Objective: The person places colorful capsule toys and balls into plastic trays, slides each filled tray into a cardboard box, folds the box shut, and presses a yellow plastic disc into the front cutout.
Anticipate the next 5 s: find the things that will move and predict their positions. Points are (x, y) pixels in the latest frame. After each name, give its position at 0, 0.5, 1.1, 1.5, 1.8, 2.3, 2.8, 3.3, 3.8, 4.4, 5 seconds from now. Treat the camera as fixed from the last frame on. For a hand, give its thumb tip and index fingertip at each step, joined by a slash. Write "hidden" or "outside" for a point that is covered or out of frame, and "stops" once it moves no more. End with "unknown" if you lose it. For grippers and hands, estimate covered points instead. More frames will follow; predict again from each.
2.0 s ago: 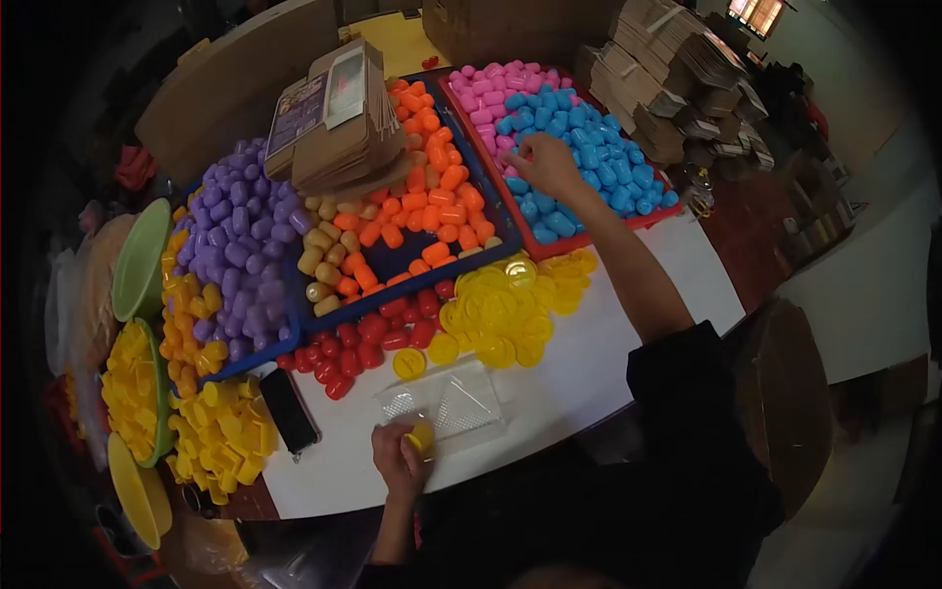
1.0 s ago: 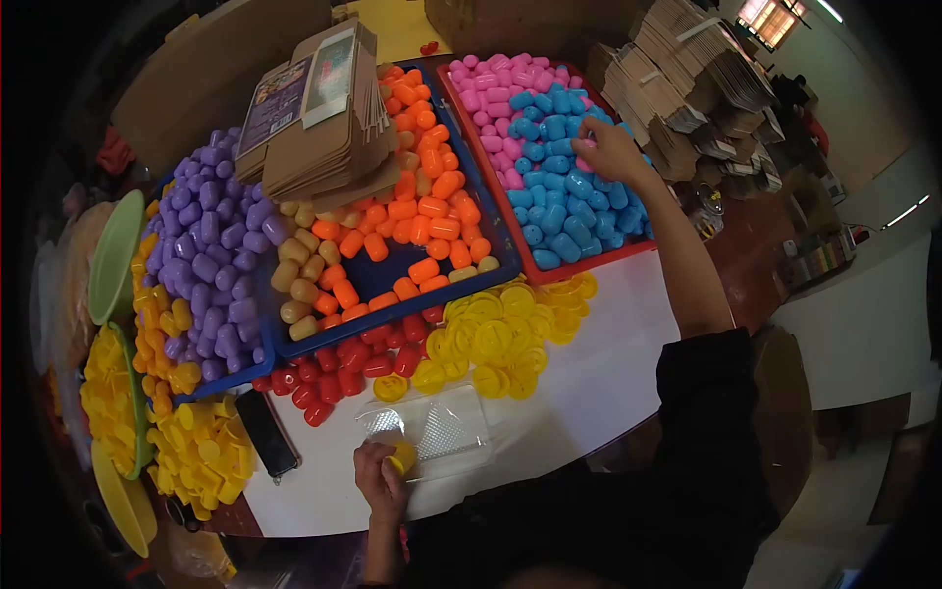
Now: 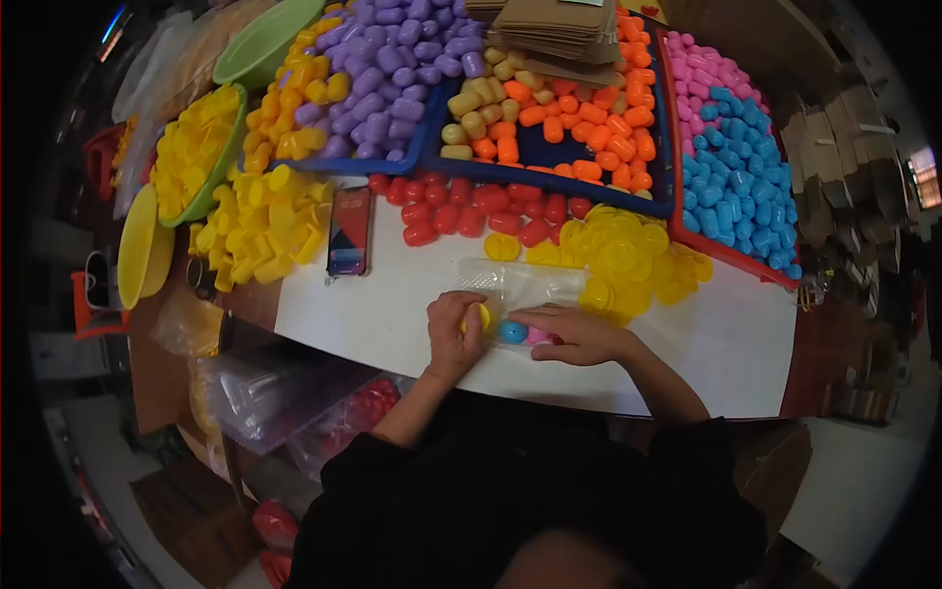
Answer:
pink capsule: (540, 336) (521, 344) (533, 334) stops
yellow capsule: hidden hidden hidden (308, 120) (279, 179) (365, 259) (533, 307) (484, 321) stops
purple capsule: hidden hidden hidden hidden (283, 219) (362, 305) (429, 287) (504, 269) (502, 294) stops
orange capsule: hidden hidden hidden hidden (564, 170) (578, 226) (593, 310) (571, 328) (532, 331) stops
tan capsule: hidden hidden hidden hidden hidden hidden (564, 292) (508, 325) stops
printed cardboard box: outside outside outside outside outside hidden hidden hidden hidden (584, 1) (702, 345)
left hand: (472, 310)/(478, 300) (409, 251)/(391, 222) (341, 120)/(325, 87) (311, 132)/(306, 108) (264, 175)/(270, 161) (352, 260)/(361, 244) (527, 322)/(532, 290) (511, 274)/(506, 245) (514, 304)/(518, 286) (497, 210)/(472, 150) (631, 388)/(666, 324)
right hand: (532, 355)/(512, 318) (524, 373)/(514, 315) (576, 324)/(577, 280) (576, 174)/(560, 158) (565, 186)/(553, 172) (460, 110)/(446, 95) (565, 309)/(584, 283) (566, 343)/(576, 319) (535, 359)/(552, 317) (626, 38)/(656, 21) (739, 364)/(768, 336)

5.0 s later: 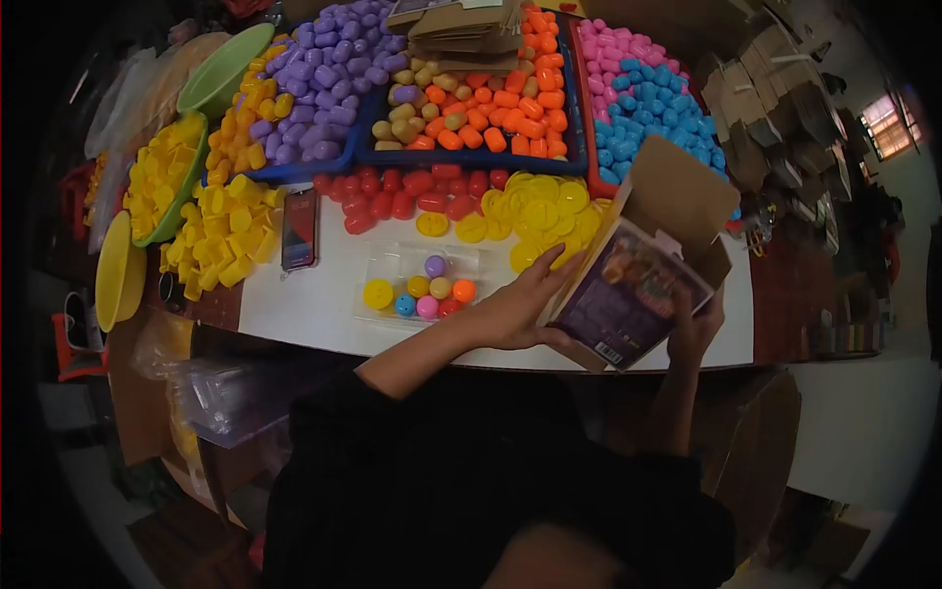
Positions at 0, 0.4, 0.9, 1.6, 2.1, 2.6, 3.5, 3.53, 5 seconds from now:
clear plastic tray: (419, 283) (419, 283) (419, 283) (419, 283) (419, 283) (419, 283) (422, 288) (421, 289) (407, 302)
blue capsule: (405, 305) (405, 305) (405, 305) (405, 305) (405, 305) (405, 305) (411, 305) (412, 306) (407, 325)
pink capsule: (427, 306) (427, 306) (427, 306) (427, 306) (427, 306) (427, 306) (428, 306) (427, 308) (431, 331)
yellow capsule: (418, 286) (418, 286) (418, 286) (418, 286) (418, 286) (418, 286) (422, 286) (421, 288) (423, 306)
purple capsule: (436, 267) (436, 267) (436, 267) (436, 267) (436, 267) (436, 267) (435, 269) (434, 271) (436, 287)
tan capsule: (440, 287) (440, 287) (440, 287) (440, 287) (440, 287) (440, 287) (441, 288) (441, 289) (440, 310)
printed cardboard box: (636, 280) (608, 309) (613, 318) (607, 314) (600, 318) (659, 330) (569, 332) (566, 332) (504, 317)
left hand: (566, 326)/(582, 253) (578, 353)/(592, 295) (594, 367)/(602, 302) (593, 368)/(585, 264) (577, 359)/(585, 335) (545, 321)/(504, 228) (401, 332)/(442, 245) (399, 333)/(441, 246) (368, 308)/(378, 298)
right hand: (673, 284)/(701, 256) (628, 346)/(669, 314) (614, 354)/(634, 306) (613, 344)/(627, 280) (588, 371)/(623, 272) (698, 377)/(705, 338) (521, 345)/(516, 346) (519, 345)/(514, 345) (444, 339)/(442, 334)

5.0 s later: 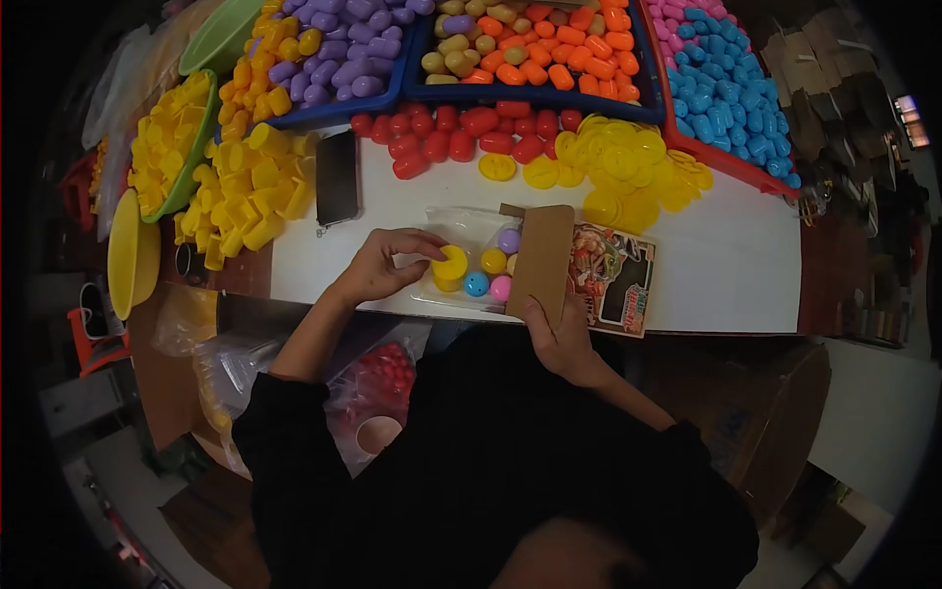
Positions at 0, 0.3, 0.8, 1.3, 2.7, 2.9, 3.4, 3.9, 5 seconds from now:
clear plastic tray: (478, 258) (476, 259) (553, 276) hidden hidden hidden hidden hidden hidden
pink capsule: (502, 289) (501, 286) (593, 308) hidden hidden hidden hidden hidden hidden
orange capsule: hidden hidden (621, 281) (631, 277) hidden hidden (644, 268) (644, 268) hidden
tan capsule: (514, 265) (513, 264) (601, 287) hidden hidden hidden hidden hidden hidden
printed cardboard box: (589, 275) (589, 276) (570, 277) (553, 281) (566, 267) (566, 267) (566, 267) (566, 267) (685, 274)
yellow plastic disc: hidden hidden hidden hidden (577, 260) (571, 266) (545, 289) (546, 285) hidden
left hand: (430, 265)/(443, 254) (429, 263)/(424, 259) (512, 300)/(514, 300) (500, 268)/(524, 271) (542, 306)/(564, 264) (543, 303)/(558, 243) (546, 294)/(544, 258) (538, 292)/(540, 264) (657, 287)/(694, 244)
right hand: (528, 302)/(523, 295) (529, 301)/(522, 293) (516, 313)/(510, 294) (544, 336)/(544, 273) (585, 275)/(592, 250) (577, 287)/(594, 261) (571, 311)/(575, 287) (579, 301)/(573, 275) (710, 309)/(734, 268)

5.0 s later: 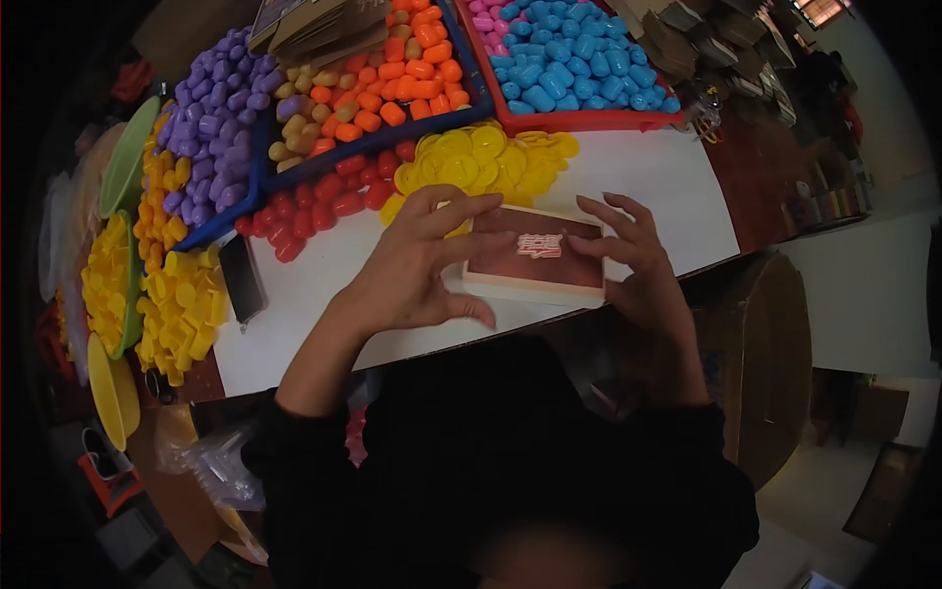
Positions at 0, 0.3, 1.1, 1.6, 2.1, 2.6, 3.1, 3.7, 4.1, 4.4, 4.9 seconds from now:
clear plastic tray: hidden hidden hidden hidden (185, 516) (372, 327) (385, 295) stops
printed cardboard box: (536, 255) (521, 240) (664, 195) (692, 215) stops
yellow plastic cup: hidden hidden hidden hidden hidden hidden (135, 348) (351, 337) (352, 324) (352, 320) (351, 310)
clear plastic tray: hidden hidden hidden hidden hidden (372, 327) (385, 295) stops
left hand: (485, 283)/(501, 226) (501, 279)/(520, 219) (246, 472)/(213, 457) (252, 498)/(242, 502) (191, 527)/(195, 528) (169, 356)/(160, 355) (129, 341)/(131, 334) (339, 333)/(342, 324) (336, 322)/(340, 316) (336, 321)/(341, 316) (335, 312)/(341, 308)
right hand: (575, 279)/(577, 228) (550, 290)/(540, 227) (652, 246)/(694, 193) (452, 292)/(429, 251) (365, 342)/(336, 312) (390, 368)/(367, 364) (395, 366)/(377, 352) (294, 273)/(276, 266) (425, 91)/(437, 90) (489, 6)/(495, 0) (508, 17)/(514, 9)

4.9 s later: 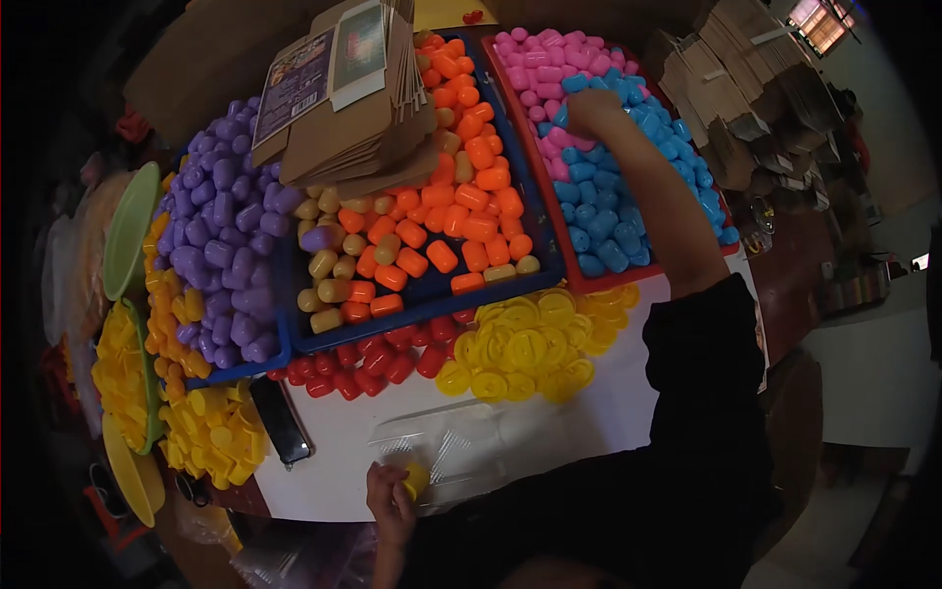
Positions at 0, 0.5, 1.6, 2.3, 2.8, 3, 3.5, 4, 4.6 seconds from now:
blue capsule: (562, 116) hidden (443, 494) stops
pink capsule: (574, 140) hidden (465, 484) stops
yellow capsule: hidden hidden hidden (223, 381) (283, 440) (335, 455) hidden hidden hidden
purple capsule: hidden hidden hidden (227, 413) (290, 474) (333, 486) (394, 471) (455, 450) (453, 450)
left hand: (398, 483)/(404, 477) (396, 482)/(402, 476) (219, 302)/(199, 280) (200, 405)/(199, 385) (257, 449)/(273, 428) (313, 461)/(322, 437) (450, 477)/(445, 454) (456, 461)/(454, 447) (462, 467)/(458, 458)
right hand: (572, 126)/(576, 112) (558, 157)/(554, 133) (479, 501)/(443, 460) (343, 256)/(327, 227) (390, 255)/(392, 233) (388, 282)/(388, 258) (480, 476)/(466, 450) (492, 468)/(500, 439) (317, 109)/(378, 52)

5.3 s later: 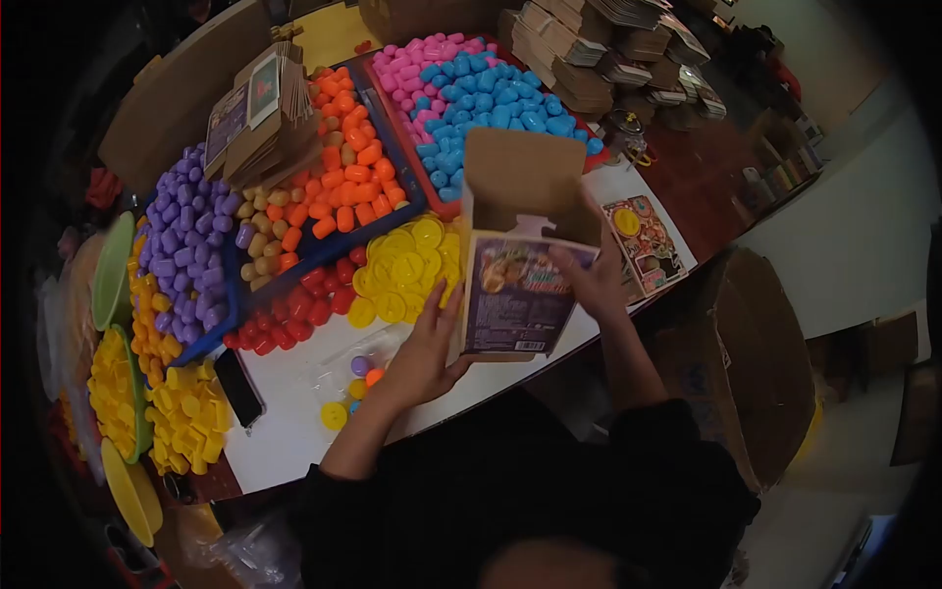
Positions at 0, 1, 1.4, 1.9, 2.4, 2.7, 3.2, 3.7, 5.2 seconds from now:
blue capsule: (355, 408) (355, 408) (355, 408) (355, 408) (359, 416) (361, 418) (363, 420) (373, 419) (370, 415)
pink capsule: (374, 396) (374, 396) (374, 396) (374, 396) (374, 406) (382, 414) stops
printed cardboard box: (523, 265) (475, 330) (497, 303) (511, 344) (476, 351) (431, 368) stops
left hand: (468, 347)/(448, 279) (482, 376)/(442, 308) (455, 368)/(409, 323) (460, 399)/(477, 371) (367, 433)/(355, 350) (384, 437)/(363, 358) (319, 417)/(311, 400) (322, 402)/(326, 397) (339, 425)/(330, 423)
right hand: (549, 250)/(572, 195) (503, 372)/(481, 298) (550, 323)/(561, 229) (514, 416)/(493, 370) (445, 388)/(446, 394) (397, 412)/(398, 414) (395, 417)/(398, 418) (393, 416)/(389, 413) (392, 416)/(389, 413)

